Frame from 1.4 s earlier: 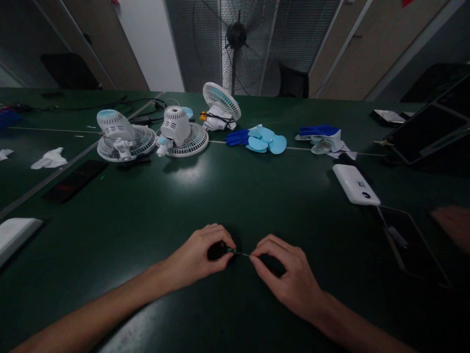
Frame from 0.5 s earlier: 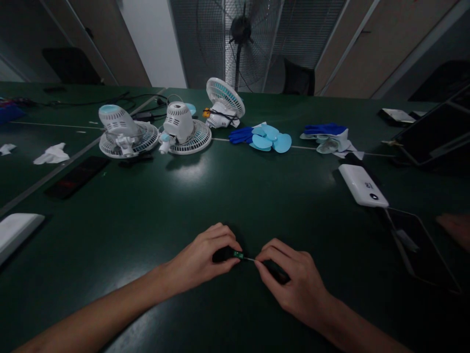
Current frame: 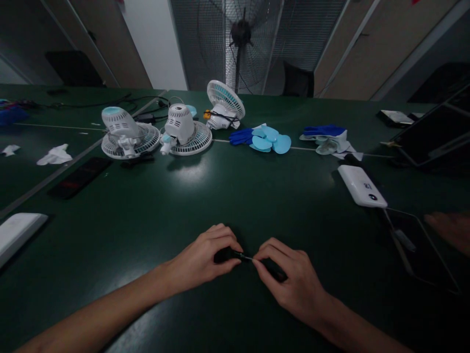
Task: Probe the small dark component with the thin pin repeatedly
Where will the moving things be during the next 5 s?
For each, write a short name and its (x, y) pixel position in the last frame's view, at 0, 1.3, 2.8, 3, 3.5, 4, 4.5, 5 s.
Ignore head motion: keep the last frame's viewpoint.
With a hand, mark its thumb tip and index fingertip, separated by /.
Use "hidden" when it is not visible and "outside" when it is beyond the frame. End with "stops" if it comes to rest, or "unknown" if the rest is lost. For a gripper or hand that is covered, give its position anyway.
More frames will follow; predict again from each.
small black plastic casing: (225, 255) (231, 261) (159, 193) stops
tiny green circuit board: (239, 254) hidden (146, 187) hidden hidden hidden hidden hidden
left hand: (239, 264)/(244, 256) (230, 266)/(242, 261) (143, 192)/(145, 187) (145, 191)/(145, 184) (147, 190)/(147, 184) (149, 192)/(145, 186) (159, 191)/(154, 187) (164, 193)/(160, 189)

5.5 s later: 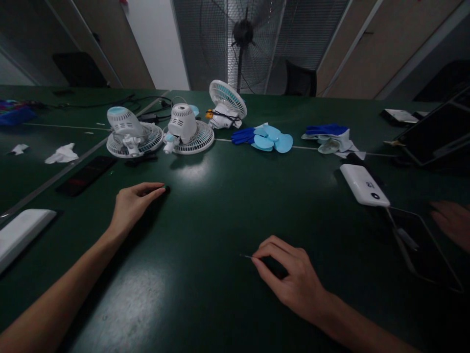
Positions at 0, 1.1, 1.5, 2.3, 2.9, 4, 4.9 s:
small black plastic casing: (164, 189) (215, 235) (223, 252) (224, 252) (227, 255) (152, 192) (153, 191)
tiny green circuit board: hidden hidden (238, 253) (236, 253) hidden (142, 198) hidden
left hand: (166, 191)/(163, 186) (222, 242)/(225, 239) (234, 262)/(241, 249) (236, 261)/(239, 252) (225, 259)/(235, 254) (142, 203)/(141, 199) (156, 192)/(153, 186)

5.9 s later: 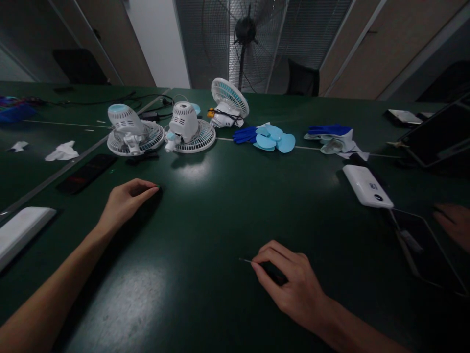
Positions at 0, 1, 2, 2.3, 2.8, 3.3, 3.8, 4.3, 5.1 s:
small black plastic casing: (156, 190) (156, 189) (157, 186) (158, 191) (224, 247) (224, 249) stops
left hand: (160, 190)/(156, 187) (159, 188)/(154, 188) (160, 196)/(162, 188) (164, 193)/(163, 191) (238, 256)/(241, 251) (238, 256)/(243, 252) (236, 256)/(243, 252) (238, 262)/(244, 250) (236, 259)/(244, 248)

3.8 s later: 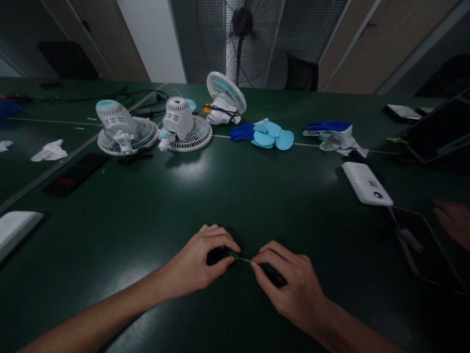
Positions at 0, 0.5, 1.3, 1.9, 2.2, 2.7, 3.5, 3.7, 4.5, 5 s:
small black plastic casing: (219, 255) (221, 255) (220, 256) (224, 258) (223, 259) (224, 259) (138, 184) stops
tiny green circuit board: (234, 255) (234, 257) (234, 257) (237, 257) (240, 256) (241, 244) (241, 244) (241, 244) (151, 179) (131, 176)
left hand: (233, 261)/(240, 255) (235, 266)/(241, 253) (233, 263)/(241, 251) (239, 269)/(246, 255) (237, 268)/(246, 253) (237, 266)/(245, 242) (152, 183)/(150, 171) (222, 234)/(228, 217) (153, 182)/(150, 175) (131, 181)/(128, 173)
right hand: (258, 264)/(254, 268) (256, 264)/(251, 269) (260, 263)/(254, 268) (255, 260)/(249, 263) (257, 257)/(252, 261) stops

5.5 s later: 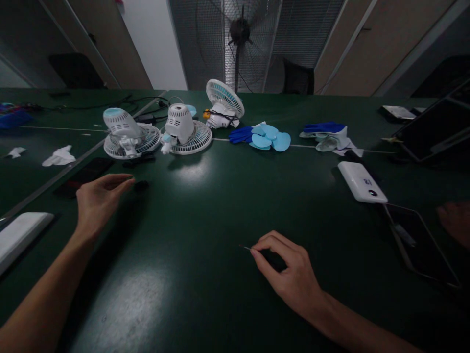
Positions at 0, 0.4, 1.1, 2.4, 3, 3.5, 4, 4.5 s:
small black plastic casing: (141, 186) (141, 186) (141, 185) (145, 182) (222, 229) (226, 251) stops
tiny green circuit board: (134, 178) (145, 182) (140, 182) hidden hidden (241, 247) stops
left hand: (136, 183)/(132, 177) (146, 184)/(140, 180) (143, 185)/(136, 181) (147, 189)/(145, 181) (217, 235)/(228, 227) (239, 257)/(249, 243) (239, 257)/(244, 249) (236, 255)/(242, 248)

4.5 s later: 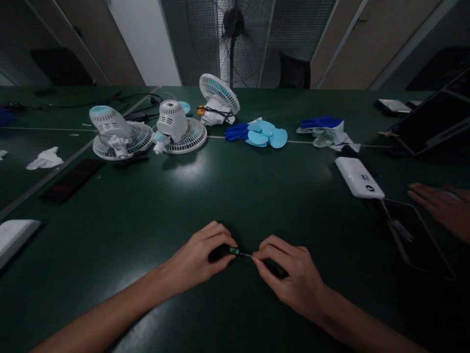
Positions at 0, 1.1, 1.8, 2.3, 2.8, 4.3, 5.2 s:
small black plastic casing: (220, 252) (221, 256) (220, 254) (219, 253) (221, 257) (141, 196) (142, 195)
tiny green circuit board: (234, 251) (234, 253) (233, 253) (232, 253) (231, 255) (131, 203) (141, 192)
left hand: (233, 258)/(239, 251) (236, 264)/(240, 253) (238, 262)/(241, 256) (236, 262)/(240, 253) (237, 265)/(240, 256) (129, 208)/(132, 200) (143, 199)/(137, 193)
right hand: (258, 260)/(252, 263) (255, 259)/(250, 262) (251, 257)/(248, 261) (254, 261)/(251, 264) (247, 259)/(244, 264) (256, 251)/(251, 256) (257, 251)/(253, 258)

